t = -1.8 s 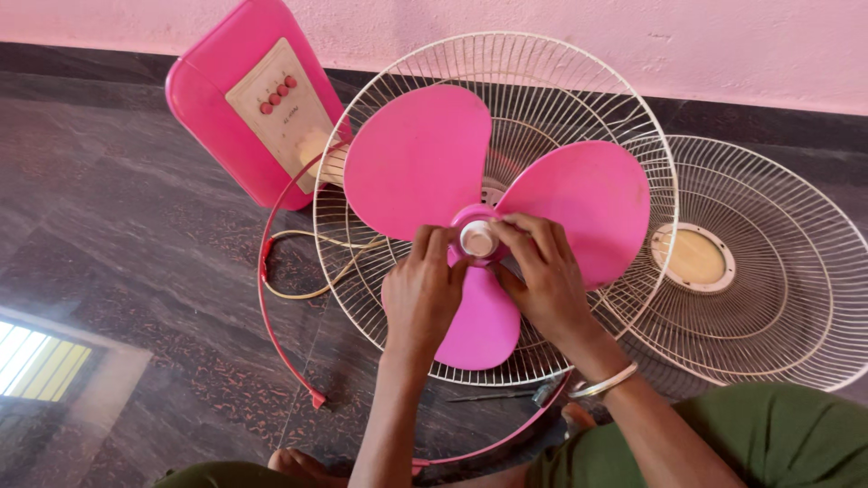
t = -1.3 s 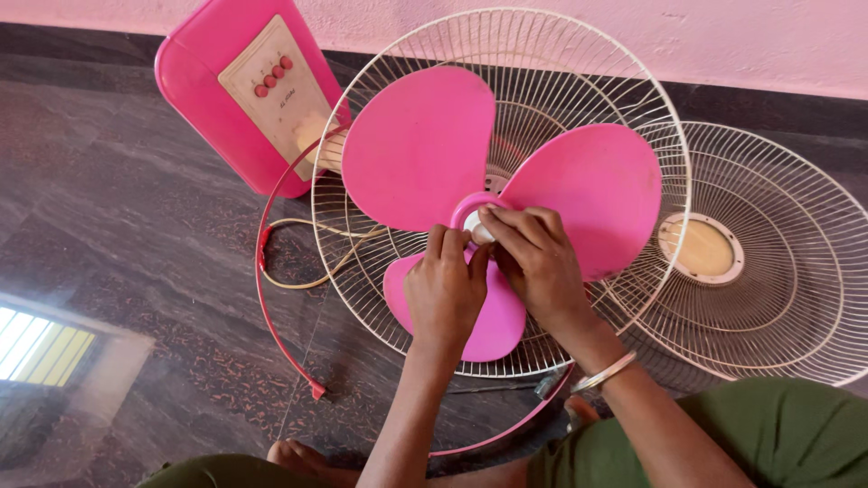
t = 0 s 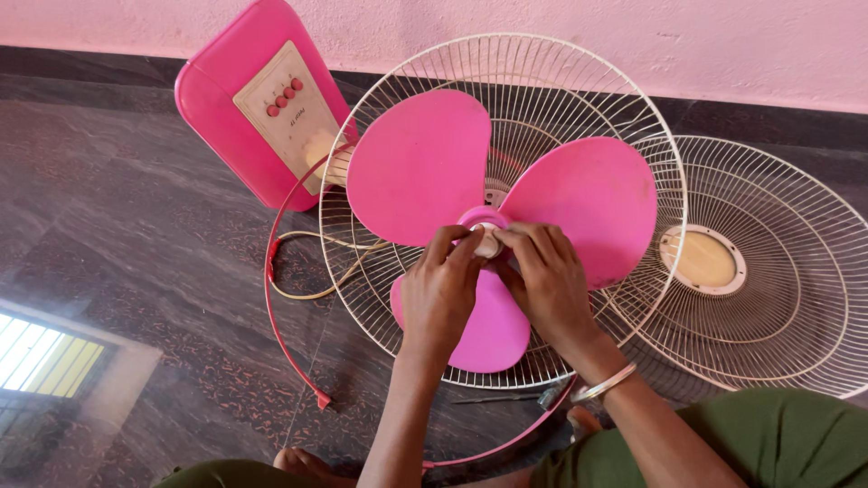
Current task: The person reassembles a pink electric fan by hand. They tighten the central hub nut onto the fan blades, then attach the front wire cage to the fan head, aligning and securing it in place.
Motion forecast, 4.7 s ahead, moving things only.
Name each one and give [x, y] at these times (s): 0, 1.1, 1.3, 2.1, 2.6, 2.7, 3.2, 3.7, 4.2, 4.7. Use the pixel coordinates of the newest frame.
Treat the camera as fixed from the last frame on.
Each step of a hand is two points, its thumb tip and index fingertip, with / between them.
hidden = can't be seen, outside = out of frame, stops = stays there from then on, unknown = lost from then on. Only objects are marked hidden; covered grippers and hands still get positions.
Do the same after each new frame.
left hand: [483, 257]/[481, 231] [488, 258]/[468, 251] [489, 253]/[463, 255] [488, 254]/[468, 244] [493, 259]/[472, 230] [494, 258]/[473, 234] [496, 245]/[471, 245] [494, 241]/[467, 243] [382, 243]/[344, 217] [413, 319]/[382, 317]
right hand: [499, 267]/[497, 231] [503, 260]/[490, 229] [503, 260]/[492, 228] [506, 258]/[494, 224] [514, 250]/[514, 224] [512, 252]/[514, 228] [512, 252]/[515, 231] [512, 253]/[514, 231] [581, 232]/[586, 217] [631, 223]/[651, 201]

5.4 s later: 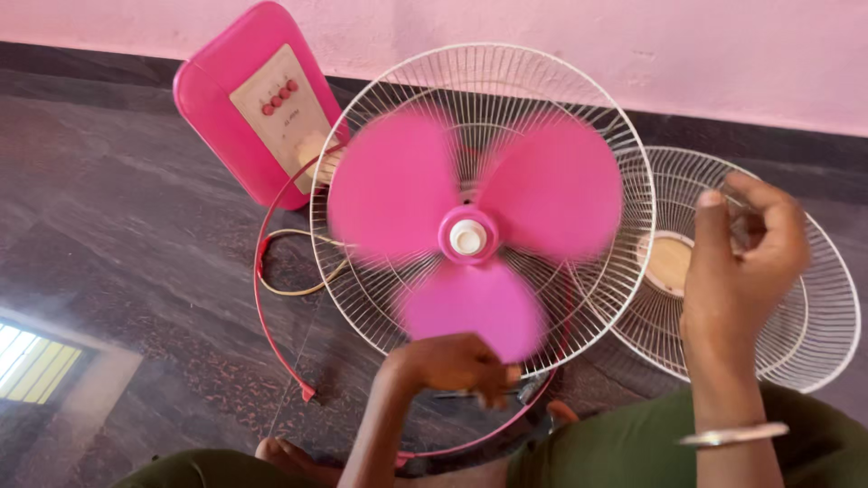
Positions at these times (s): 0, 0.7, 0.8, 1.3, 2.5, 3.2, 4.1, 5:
left hand: [503, 378]/[496, 386] [403, 232]/[353, 188] [427, 249]/[381, 203] [436, 259]/[434, 239] [403, 290]/[378, 251] [442, 302]/[387, 255] [424, 280]/[383, 232] [499, 309]/[501, 295]
right hand: [702, 201]/[719, 189] [650, 212]/[656, 200] [653, 211]/[657, 200] [660, 209]/[666, 198] [596, 260]/[613, 247] [648, 223]/[674, 207] [603, 237]/[633, 216] [658, 211]/[671, 199]

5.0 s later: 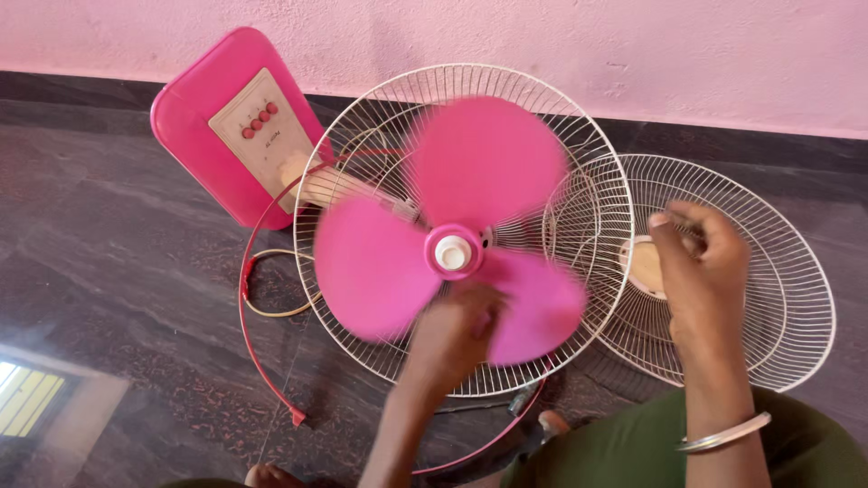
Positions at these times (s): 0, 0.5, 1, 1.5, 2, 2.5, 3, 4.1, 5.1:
white hub nut: [453, 253] [453, 253] [472, 247] [475, 243] [508, 255] stops
pink three-blade fan rotor: [453, 251] [470, 254] [470, 246] [469, 243] [481, 244] stops
front wire cage with V-Guard badge: [656, 267] [656, 267] [656, 267] [656, 267] [656, 267] [697, 275] [715, 278] [743, 96] [474, 2]
left hand: [497, 317]/[499, 303] [526, 368]/[532, 367] [485, 289]/[481, 262] [483, 283]/[480, 256] [657, 352]/[671, 346] [688, 389]/[695, 379] [713, 392]/[712, 381] [851, 363]/[853, 345] [402, 312]/[362, 230]
right hand: [652, 219]/[664, 206] [645, 228]/[659, 213] [592, 251]/[622, 212] [594, 248]/[613, 207] [845, 328]/[849, 316] [831, 397]/[798, 420] [822, 403]/[805, 408] outside [531, 226]/[497, 220]

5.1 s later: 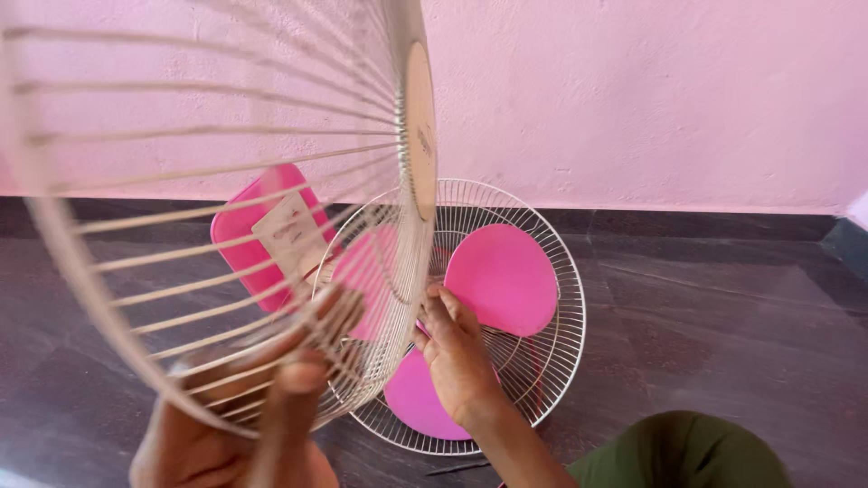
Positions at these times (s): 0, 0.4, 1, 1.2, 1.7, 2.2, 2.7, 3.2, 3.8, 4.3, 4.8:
front wire cage with V-Guard badge: [393, 142] [416, 181] [428, 307] [425, 313] [433, 315] [441, 320] [439, 316] [437, 322] [444, 315] [448, 311] [450, 308]
left hand: [309, 334]/[291, 294] [211, 408]/[220, 354] [273, 336]/[289, 341] [278, 334]/[289, 340] [294, 329]/[293, 340] [301, 336]/[296, 342] [305, 340]/[298, 347] [298, 339]/[303, 337] [302, 339]/[309, 335] [306, 348]/[309, 344] [307, 347]/[307, 337]
right hand: [429, 289]/[419, 288] [571, 226]/[535, 240] [585, 299]/[564, 309] [569, 299]/[552, 318] [550, 302]/[539, 315] [546, 303]/[542, 302] [544, 303]/[545, 293] [544, 304]/[560, 294] [558, 302]/[549, 306] [562, 304]/[549, 302] [559, 297]/[551, 295]

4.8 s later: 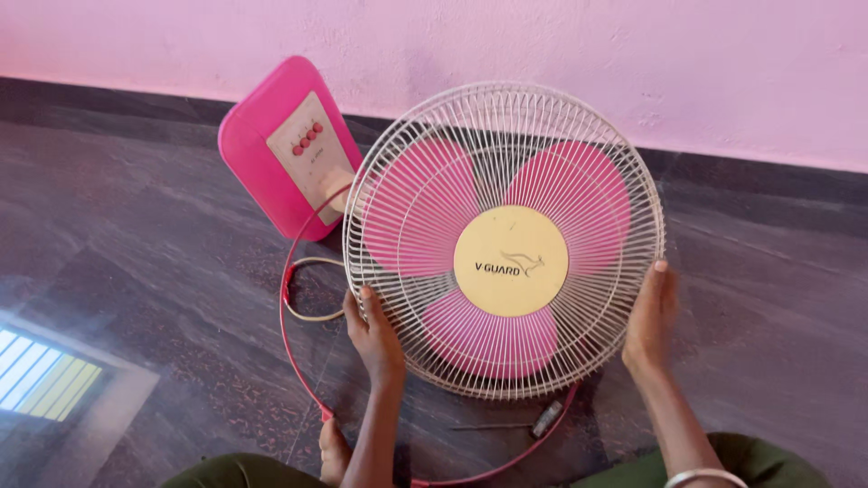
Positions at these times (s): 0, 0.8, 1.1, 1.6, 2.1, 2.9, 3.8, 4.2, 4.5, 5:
left hand: [361, 291]/[357, 278] [357, 283]/[336, 269] [357, 284]/[339, 269] [357, 283]/[364, 277] [360, 283]/[364, 280] [357, 283]/[337, 268] [357, 282]/[341, 267] [354, 277]/[339, 261] stops
right hand: [661, 265]/[643, 260] [658, 258]/[641, 249] [657, 259]/[642, 249] [658, 259]/[637, 259] [512, 297]/[556, 246] [637, 256]/[641, 246] [627, 259]/[654, 235] [627, 262]/[647, 239] stops

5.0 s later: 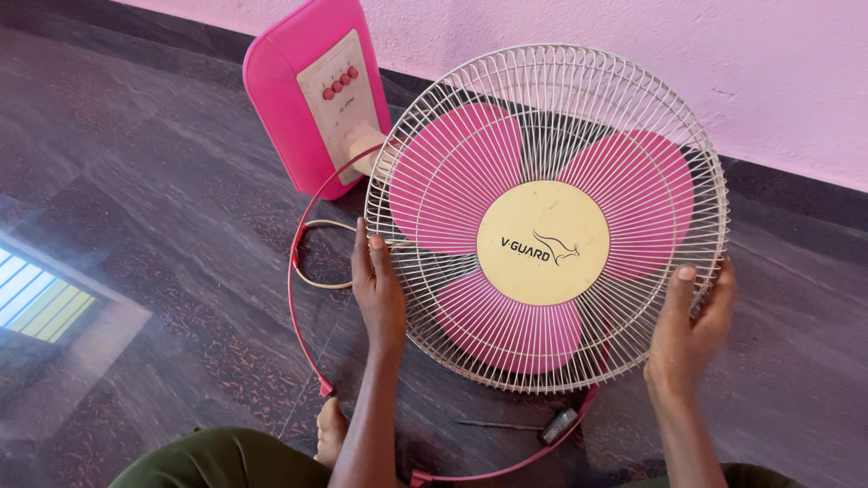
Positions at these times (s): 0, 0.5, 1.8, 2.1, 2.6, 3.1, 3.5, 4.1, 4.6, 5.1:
left hand: [376, 240]/[357, 220] [374, 242]/[359, 225] [572, 394]/[545, 291] [547, 399]/[553, 293] [553, 387]/[555, 295] [549, 360]/[555, 292] [530, 340]/[528, 288] [360, 273]/[352, 283] [392, 278]/[380, 270] [402, 278]/[398, 272]
right hand: [685, 269]/[710, 251] [691, 271]/[711, 249] [717, 280]/[685, 269] [710, 275]/[675, 271] [720, 277]/[684, 268] [715, 281]/[679, 273] [714, 282]/[679, 273] [702, 279]/[668, 274] [715, 283]/[684, 267] [713, 282]/[680, 267]

